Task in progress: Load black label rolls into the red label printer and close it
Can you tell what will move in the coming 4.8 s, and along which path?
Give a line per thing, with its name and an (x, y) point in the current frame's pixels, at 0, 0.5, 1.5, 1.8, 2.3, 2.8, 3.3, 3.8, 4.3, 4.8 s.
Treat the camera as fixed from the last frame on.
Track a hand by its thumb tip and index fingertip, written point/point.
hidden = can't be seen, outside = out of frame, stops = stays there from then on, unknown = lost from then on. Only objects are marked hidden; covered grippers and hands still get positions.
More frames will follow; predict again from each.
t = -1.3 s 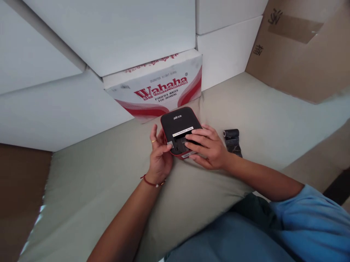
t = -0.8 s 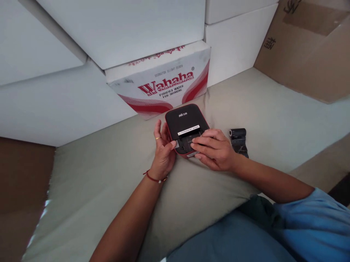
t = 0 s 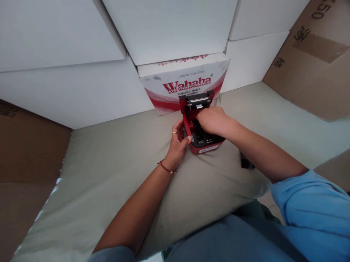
black label roll with longer tail: (199, 127) (199, 124) (230, 142) (220, 164) stops
black label roll with shorter tail: (247, 161) (247, 161) (247, 161) (247, 161) (244, 141) (232, 134) (200, 122) (201, 127) stops
left hand: (191, 137)/(183, 121) (192, 137)/(183, 121) (191, 137)/(184, 121) (191, 137)/(184, 121) (191, 137)/(184, 122) (191, 137)/(184, 122) (192, 137)/(185, 122) (191, 136)/(185, 122) (204, 151)/(211, 144) (203, 151)/(212, 145)
right hand: (202, 120)/(200, 124) (204, 124)/(200, 119) (230, 137)/(221, 133) (221, 158)/(215, 154) (245, 140)/(241, 133) (226, 133)/(219, 123) (205, 121)/(198, 116) (212, 145)/(204, 139) (221, 131)/(212, 123) (218, 94)/(205, 103)

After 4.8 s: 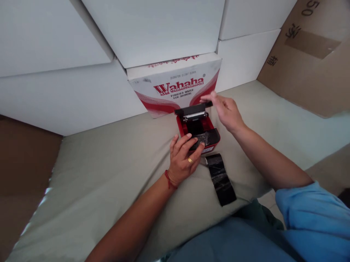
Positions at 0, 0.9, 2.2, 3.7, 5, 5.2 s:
black label roll with longer tail: (216, 165) (216, 165) (216, 165) (224, 171) (194, 128) (194, 128)
black label roll with shorter tail: (195, 127) hidden (192, 128) (242, 143) stops
left hand: (197, 153)/(206, 147) (182, 140)/(182, 127) (184, 140)/(177, 124) (185, 140)/(178, 124) (183, 139)/(178, 126) (190, 150)/(185, 134)
right hand: (210, 93)/(198, 103) (204, 137)/(199, 124) (195, 125)/(192, 125) (222, 168)/(212, 164) (202, 152)/(195, 149) (204, 158)/(194, 149)

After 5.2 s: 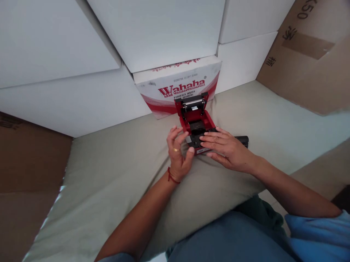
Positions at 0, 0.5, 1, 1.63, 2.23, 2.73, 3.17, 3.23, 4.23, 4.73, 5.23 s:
black label roll with longer tail: (197, 127) (197, 127) (197, 127) (197, 127) (197, 127) (195, 129) (196, 122) (198, 124) (216, 166) stops
black label roll with shorter tail: (242, 141) (242, 141) (242, 141) (242, 141) (242, 141) (242, 141) (242, 141) (242, 141) (241, 143) (243, 142) (197, 125)
left hand: (193, 148)/(189, 133) (199, 149)/(204, 142) (198, 149)/(205, 143) (186, 138)/(176, 122) (189, 138)/(176, 120) (188, 139)/(180, 124) (188, 138)/(181, 124) (188, 138)/(181, 124) (188, 139)/(181, 125) (188, 139)/(181, 125) (191, 144)/(186, 128)
right hand: (207, 155)/(198, 147) (211, 87)/(205, 78) (208, 134)/(203, 127) (204, 139)/(202, 127) (204, 151)/(198, 146) (190, 120)/(192, 124) (198, 124)/(196, 119) (199, 125)/(198, 120) (242, 141)/(239, 135) (245, 143)/(236, 136) (201, 124)/(195, 119)

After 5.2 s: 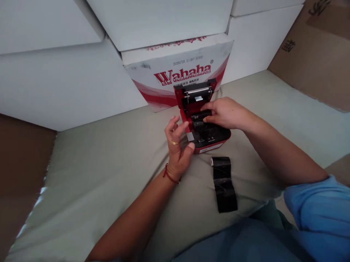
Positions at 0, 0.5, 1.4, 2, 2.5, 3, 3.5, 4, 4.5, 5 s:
black label roll with longer tail: (222, 169) (222, 169) (222, 169) (222, 169) (222, 169) (222, 169) (222, 169) (218, 174) (206, 122) (200, 124)
black label roll with shorter tail: (201, 119) (201, 123) (201, 123) (201, 123) (201, 123) (199, 123) (250, 140) (262, 142) stops
left hand: (193, 143)/(188, 123) (200, 147)/(208, 140) (193, 145)/(192, 126) (186, 133)/(170, 113) (188, 135)/(180, 119) stops
right hand: (205, 119)/(198, 113) (219, 66)/(214, 65) (215, 136)/(207, 118) (211, 147)/(203, 142) (209, 115)/(207, 122) (204, 120)/(199, 118) (249, 136)/(244, 134) (220, 172)/(213, 166) (208, 117)/(200, 111) (199, 116)/(191, 110)

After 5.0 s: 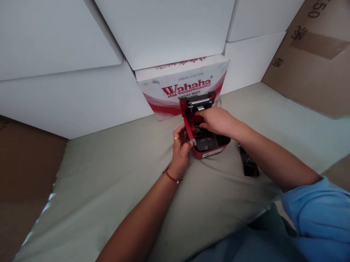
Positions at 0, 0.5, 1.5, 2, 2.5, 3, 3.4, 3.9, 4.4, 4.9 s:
black label roll with longer tail: (203, 131) (203, 129) (203, 129) (203, 129) (203, 129) (203, 129) (201, 131) (233, 162) (224, 172) (224, 172)
black label roll with shorter tail: (248, 162) (248, 162) (248, 162) (248, 162) (248, 162) (248, 162) (248, 162) (248, 162) (245, 148) (236, 133)
left hand: (193, 140)/(186, 127) (200, 151)/(196, 138) (203, 155)/(213, 150) (195, 145)/(189, 130) (193, 141)/(179, 122) (193, 141)/(184, 128) (189, 138)/(182, 127) (184, 136)/(184, 133) (187, 148)/(186, 146) (186, 143)/(187, 143)
right hand: (202, 124)/(194, 118) (216, 158)/(205, 148) (215, 140)/(209, 127) (210, 144)/(209, 128) (217, 155)/(212, 147) (211, 121)/(208, 125) (204, 126)/(201, 125) (235, 162)/(230, 159) (242, 145)/(235, 140) (234, 132)/(223, 123)

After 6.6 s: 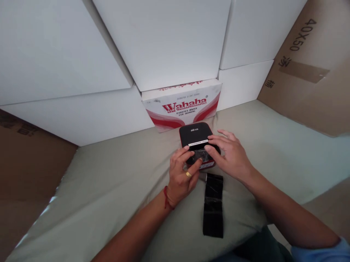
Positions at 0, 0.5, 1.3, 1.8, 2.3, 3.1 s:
black label roll with longer tail: (214, 186) (214, 186) (214, 186) (214, 186) (214, 186) (210, 149)
black label roll with shorter tail: (196, 143) (196, 143) (196, 143) (198, 142) (242, 159) (228, 165)
left hand: (194, 166)/(202, 161) (182, 153)/(189, 147) (181, 155)/(187, 158) (182, 159)/(189, 152) (183, 158)/(187, 147) (184, 159)/(188, 150)
right hand: (205, 149)/(205, 144) (203, 153)/(205, 142) (204, 153)/(201, 158) (200, 141)/(196, 142) (237, 153)/(238, 151) (214, 146)/(207, 138)

